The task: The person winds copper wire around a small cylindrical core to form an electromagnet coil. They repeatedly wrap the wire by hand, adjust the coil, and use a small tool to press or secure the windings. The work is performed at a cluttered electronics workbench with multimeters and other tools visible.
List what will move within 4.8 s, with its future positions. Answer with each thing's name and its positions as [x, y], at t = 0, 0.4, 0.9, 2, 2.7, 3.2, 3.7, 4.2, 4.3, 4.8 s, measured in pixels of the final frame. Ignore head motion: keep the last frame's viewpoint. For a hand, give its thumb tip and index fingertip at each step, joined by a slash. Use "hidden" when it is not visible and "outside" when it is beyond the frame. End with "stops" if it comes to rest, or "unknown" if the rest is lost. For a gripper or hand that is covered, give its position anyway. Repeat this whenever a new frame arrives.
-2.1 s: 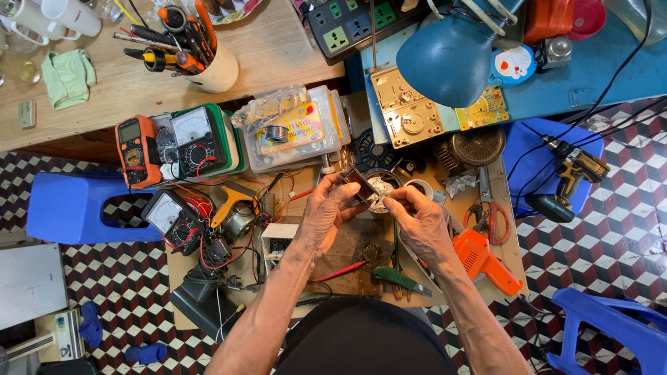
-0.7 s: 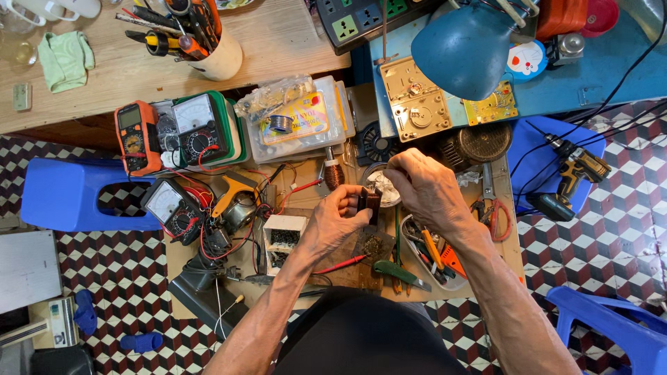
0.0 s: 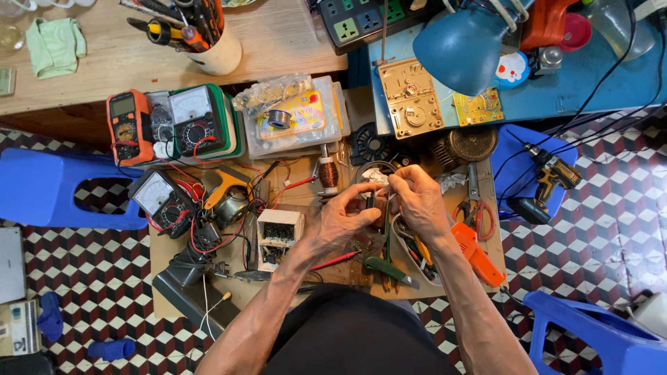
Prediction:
small black bobbin with copper windings: [377, 204] [383, 217] [384, 198] [386, 176] [389, 169] [392, 170] [389, 171] [375, 172] stops
left hand: [374, 213]/[378, 188] [383, 226]/[386, 201] [385, 210]/[382, 183] [385, 189]/[377, 161] [387, 177]/[383, 153] [402, 172]/[395, 159] [395, 172]/[387, 154] [374, 177]/[371, 159] [373, 176]/[371, 160] [372, 171]/[367, 164]
right hand: [392, 178]/[391, 182] [398, 190]/[397, 198] [396, 173]/[396, 179] [395, 149]/[395, 154] [401, 143]/[401, 152] [409, 144]/[407, 153] [404, 142]/[403, 149] [391, 148]/[388, 156] stops

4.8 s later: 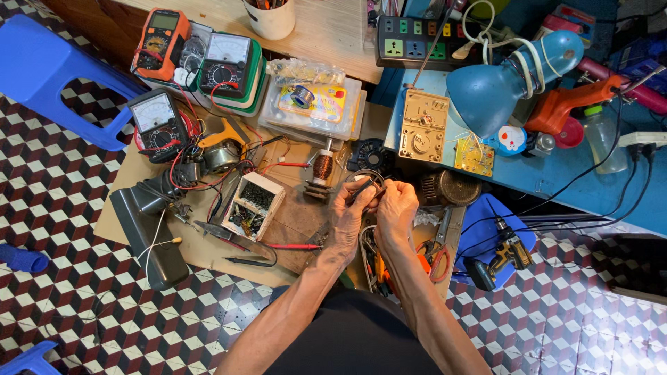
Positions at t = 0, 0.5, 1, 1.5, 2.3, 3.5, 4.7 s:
small black bobbin with copper windings: [369, 192] [371, 195] [368, 202] [365, 202] [361, 200] [353, 203] [354, 199]
left hand: [371, 189]/[369, 182] [373, 205]/[373, 180] [367, 180]/[369, 191] [367, 203]/[365, 185] [364, 203]/[367, 189] [364, 203]/[367, 193] [356, 202]/[354, 194]
right hand: [390, 178]/[386, 184] [392, 178]/[393, 182] [381, 191]/[385, 190] [379, 202]/[383, 199] [370, 207]/[376, 207] [364, 217]/[369, 212] [364, 208]/[370, 207]

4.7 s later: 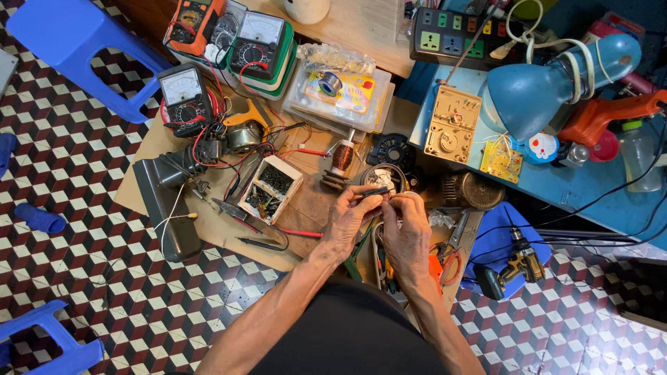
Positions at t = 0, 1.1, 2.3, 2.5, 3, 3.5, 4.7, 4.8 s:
small black bobbin with copper windings: [375, 195] [389, 195] [421, 179] [426, 145] [437, 146] [423, 157] [442, 152] [441, 153]
left hand: [376, 198]/[374, 190] [390, 201]/[398, 189] [412, 190]/[423, 170] [427, 154]/[424, 151] [438, 155]/[435, 147] [422, 169]/[423, 162] [443, 164]/[439, 157] [439, 163]/[437, 156]
right hand: [385, 205]/[391, 205] [406, 201]/[408, 197] [435, 191]/[428, 193] [434, 177]/[428, 179] [434, 200]/[427, 201] [420, 209]/[415, 208] [439, 202]/[435, 204] [438, 201]/[434, 203]

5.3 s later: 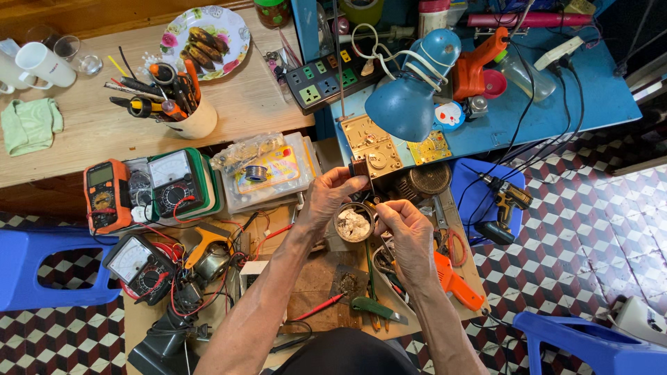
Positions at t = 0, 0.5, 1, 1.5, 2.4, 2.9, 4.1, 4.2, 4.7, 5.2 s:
small black bobbin with copper windings: [360, 173] [363, 180] [347, 220] [350, 233] [354, 239] [348, 239] [345, 246] [346, 248] [344, 249] [350, 252]
left hand: [361, 180]/[362, 174] [365, 187]/[364, 181] [347, 229]/[345, 214] [352, 243]/[348, 228] [356, 246]/[354, 238] [350, 246]/[350, 242] [349, 249]/[340, 252] [349, 251]/[343, 255] [345, 248]/[341, 256] [354, 260]/[347, 257]
right hand: [382, 209]/[380, 212] [384, 210]/[384, 217] [387, 187]/[387, 187] [375, 189]/[375, 189] [384, 194]/[383, 195] [386, 195]/[387, 195] [374, 208]/[379, 206] [376, 202]/[381, 200] [376, 205]/[380, 204] [372, 198]/[376, 197]

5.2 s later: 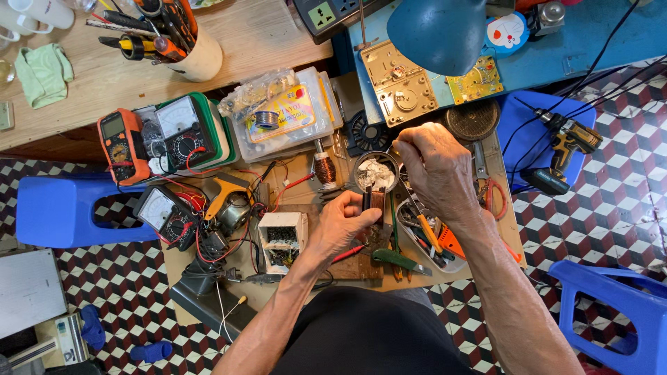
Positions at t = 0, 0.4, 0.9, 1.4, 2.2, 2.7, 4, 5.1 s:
small black bobbin with copper windings: [373, 204] [378, 207] [376, 206] [377, 211] [374, 210] [372, 209] [369, 154] [352, 156]
left hand: [377, 213]/[370, 208] [381, 219]/[376, 207] [378, 218]/[375, 206] [377, 225]/[377, 205] [371, 228]/[372, 202] [371, 228]/[372, 201] [369, 159]/[370, 156] [357, 165]/[348, 150]
right hand: [398, 144]/[404, 143] [398, 143]/[405, 143] [400, 143]/[406, 143] [393, 154]/[398, 150] [386, 181]/[387, 182] [385, 192]/[382, 195] [395, 178]/[391, 180] [389, 179]/[386, 183]

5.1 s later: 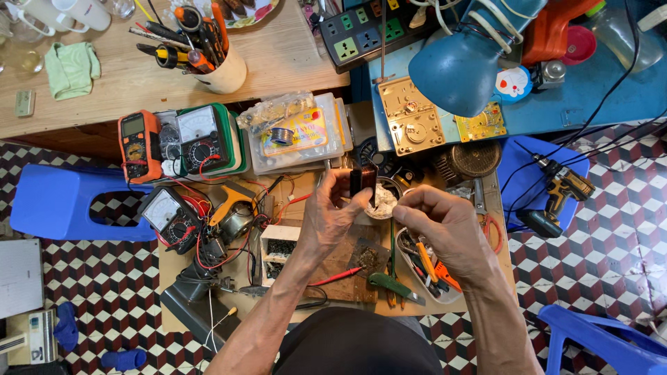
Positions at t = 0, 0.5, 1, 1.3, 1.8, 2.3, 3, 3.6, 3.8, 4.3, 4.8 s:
small black bobbin with copper windings: [364, 183] [365, 202] [367, 206] [369, 215] [370, 225] [369, 227] [368, 234] [367, 232] [367, 230] [359, 188] [366, 189]
left hand: [368, 193]/[360, 178] [367, 214]/[364, 202] [372, 219]/[366, 206] [370, 228]/[369, 213] [369, 240]/[367, 219] [367, 244]/[367, 222] [368, 251]/[369, 226] [368, 251]/[368, 225] [368, 247]/[367, 222] [360, 188]/[362, 183] [364, 192]/[367, 187]
right hand: [399, 210]/[395, 212] [386, 182]/[391, 177] [386, 181]/[393, 176] [383, 187]/[387, 181] [389, 189]/[390, 186] [380, 197]/[382, 196] [384, 194]/[387, 190] [382, 193]/[385, 191] [379, 203]/[380, 202] [381, 211]/[378, 213] [389, 212]/[385, 213]

